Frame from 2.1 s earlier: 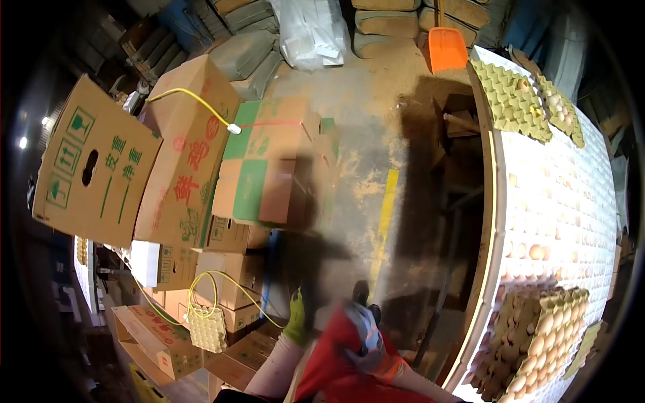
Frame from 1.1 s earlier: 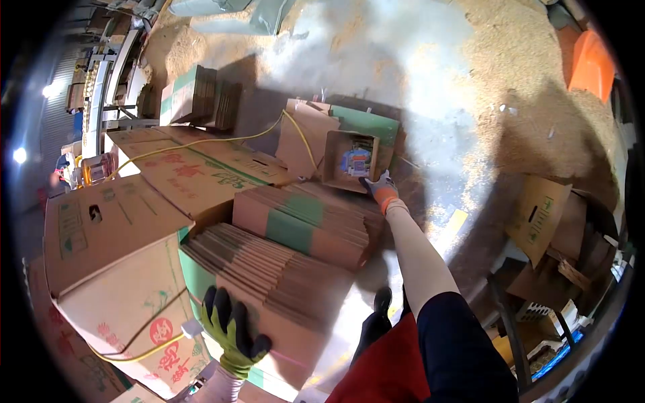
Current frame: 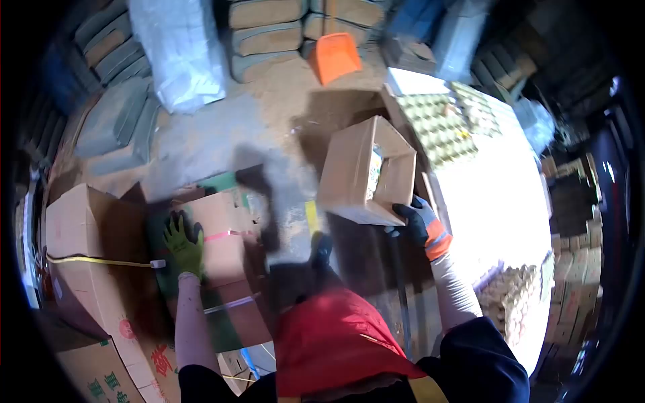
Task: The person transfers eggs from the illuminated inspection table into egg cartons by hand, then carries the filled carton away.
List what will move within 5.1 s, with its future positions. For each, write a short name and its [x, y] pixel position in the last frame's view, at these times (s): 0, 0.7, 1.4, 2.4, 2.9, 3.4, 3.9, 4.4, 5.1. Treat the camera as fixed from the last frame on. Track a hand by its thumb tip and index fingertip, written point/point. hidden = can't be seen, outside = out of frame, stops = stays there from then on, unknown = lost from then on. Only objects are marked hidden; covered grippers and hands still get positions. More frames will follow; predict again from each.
small open cardboard box: [368, 171] [557, 369] outside outside hidden hidden hidden hidden hidden
left hand: [197, 230]/[180, 215] [463, 319]/[471, 307] outside outside outside outside outside outside [511, 373]/[523, 362]
right hand: [395, 213]/[390, 201] [561, 358]/[562, 356] outside outside unknown

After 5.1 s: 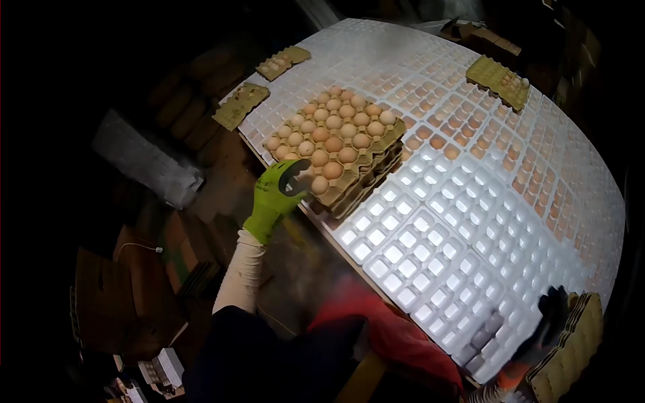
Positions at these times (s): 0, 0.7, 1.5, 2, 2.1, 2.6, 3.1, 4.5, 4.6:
handful of brown eggs: hidden [339, 187] [368, 155] [387, 228] [408, 236] [497, 173] hidden hidden hidden
handful of brown eggs: hidden hidden [302, 123] [328, 128] [337, 130] [475, 152] [488, 154] hidden hidden
left hand: [315, 193]/[316, 165] [290, 163]/[307, 143] [297, 126]/[315, 113] [321, 140]/[333, 127] [334, 147]/[349, 129] [476, 162]/[472, 149] [490, 158]/[493, 153] [322, 96]/[344, 96] [323, 95]/[342, 91]
right hand: [544, 316]/[556, 295] [325, 188]/[344, 175] [340, 168]/[360, 150] [401, 221]/[392, 213] [420, 231]/[413, 224] [492, 175]/[503, 175] [514, 164]/[517, 158] [371, 135]/[391, 126] [369, 135]/[388, 123]

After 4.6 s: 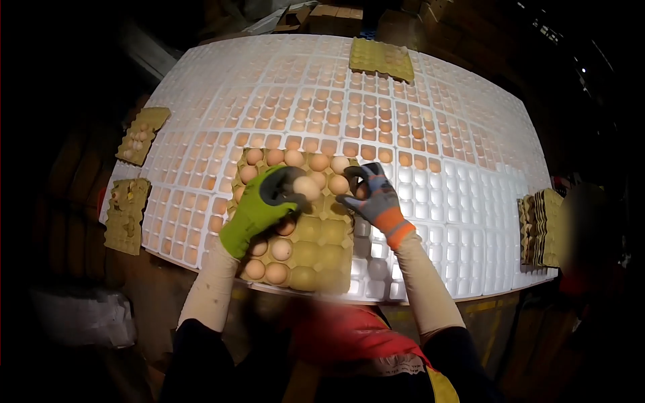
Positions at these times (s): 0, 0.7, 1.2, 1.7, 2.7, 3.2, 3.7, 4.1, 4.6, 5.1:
handful of brown eggs: [362, 189] [396, 198] [419, 204] [426, 200] hidden hidden hidden hidden hidden hidden
handful of brown eggs: [304, 187] [319, 157] [370, 162] [400, 165] hidden hidden hidden hidden hidden hidden
handful of brown eggs: hidden hidden hidden hidden hidden hidden [222, 259] [236, 233] [252, 205] [381, 222]
handful of brown eggs: hidden hidden hidden hidden hidden hidden hidden [314, 217] [337, 224] [416, 194]
left hand: [300, 188]/[305, 166] [322, 159]/[329, 141] [334, 164]/[332, 160] [397, 169]/[394, 157] [382, 186]/[378, 170] [257, 281]/[255, 262] [227, 270]/[221, 247] [241, 255]/[246, 235] [252, 235]/[259, 211] [383, 238]/[386, 211]
right hand: [345, 197]/[354, 173] [336, 168]/[330, 149] [432, 194]/[411, 189] [424, 204]/[429, 194] [380, 181]/[375, 168] [292, 282]/[285, 260] [280, 265]/[280, 235] [302, 227]/[302, 200] [330, 234]/[335, 205] [411, 194]/[414, 186]

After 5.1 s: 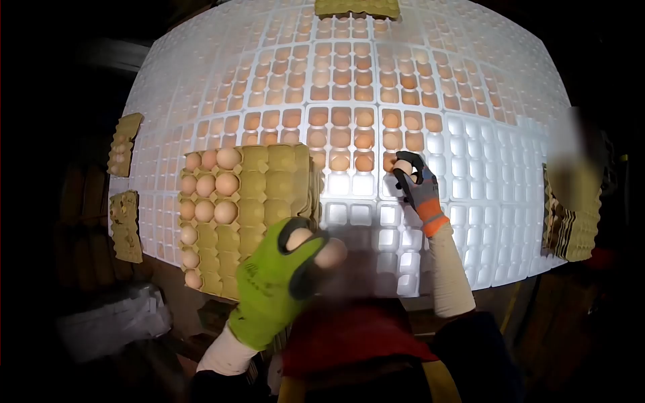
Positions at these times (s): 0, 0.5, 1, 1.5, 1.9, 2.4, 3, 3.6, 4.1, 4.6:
handful of brown eggs: [316, 247] [347, 178] hidden hidden hidden hidden hidden hidden hidden hidden
handful of brown eggs: [403, 168] [431, 170] [416, 165] hidden hidden hidden hidden hidden hidden hidden
handful of brown eggs: hidden hidden hidden hidden [180, 259] [193, 231] [185, 226] [392, 222] [381, 243] hidden
handful of brown eggs: hidden hidden hidden hidden [172, 271] [157, 230] [169, 196] [218, 224] hidden hidden
left hand: [323, 267]/[320, 235] [353, 188]/[344, 172] [378, 223]/[381, 204] [156, 288]/[152, 278] [177, 282]/[174, 267] [164, 237]/[156, 219] [173, 200]/[171, 180] [226, 239]/[216, 211] [348, 223]/[347, 216] [352, 265]/[344, 245]
right hand: [396, 171]/[401, 158] [424, 175]/[430, 157] [425, 162]/[424, 152] [202, 303]/[194, 283] [182, 278]/[176, 255] [184, 232]/[184, 209] [192, 237]/[195, 209] [387, 224]/[389, 212] [372, 248]/[373, 230] [358, 281]/[357, 267]

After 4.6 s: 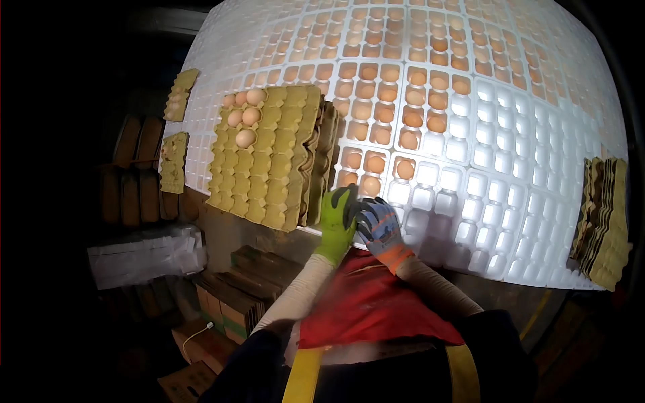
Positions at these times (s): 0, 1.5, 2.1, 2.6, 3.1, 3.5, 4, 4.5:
handful of brown eggs: hidden [230, 114] [291, 122] [370, 139] [364, 232] [388, 225] [414, 230] [414, 230]
handful of brown eggs: hidden [220, 104] [237, 97] [199, 104] [318, 239] [351, 225] [395, 204] hidden
left hand: [354, 208]/[349, 186] [218, 114]/[217, 99] [230, 105]/[233, 84] [199, 116]/[199, 95] [321, 260]/[330, 244] [339, 241]/[344, 220] [392, 229]/[398, 209] [363, 283]/[383, 272]
right hand: [359, 228]/[360, 213] [234, 121]/[240, 103] [263, 91]/[265, 78] [369, 149]/[383, 133] [361, 245]/[366, 224] [390, 220]/[397, 205] [426, 215]/[434, 202] [432, 270]/[439, 259]

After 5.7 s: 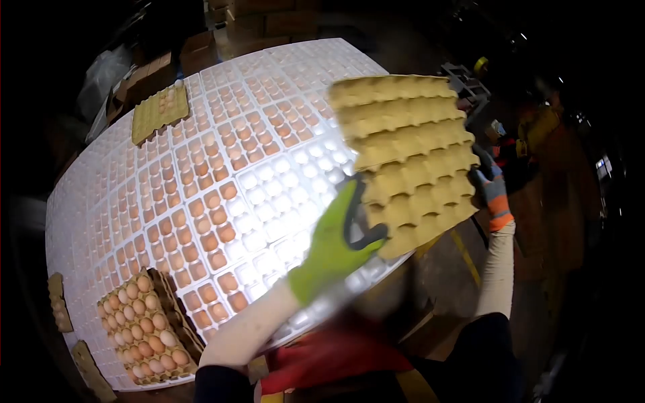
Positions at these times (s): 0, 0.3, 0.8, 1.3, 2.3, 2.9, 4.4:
yellow-green pulp egg tray: [411, 161] [442, 142] [422, 147] stops
handful of brown eggs: hidden hidden hidden [175, 357] [162, 325] [256, 250] [166, 281]
handful of brown eggs: hidden hidden hidden hidden [126, 340] [158, 308] hidden
left hand: [380, 235]/[353, 180] [442, 183]/[425, 152] [293, 288]/[278, 269] [165, 370]/[158, 360] [127, 345]/[121, 324] [172, 320]/[156, 299] [147, 315]/[132, 300]
right hand: [471, 170]/[472, 150] [485, 144]/[487, 132] [437, 148]/[429, 135] [185, 366]/[169, 349] [161, 332]/[158, 313] [252, 258]/[254, 243] [170, 283]/[162, 271]

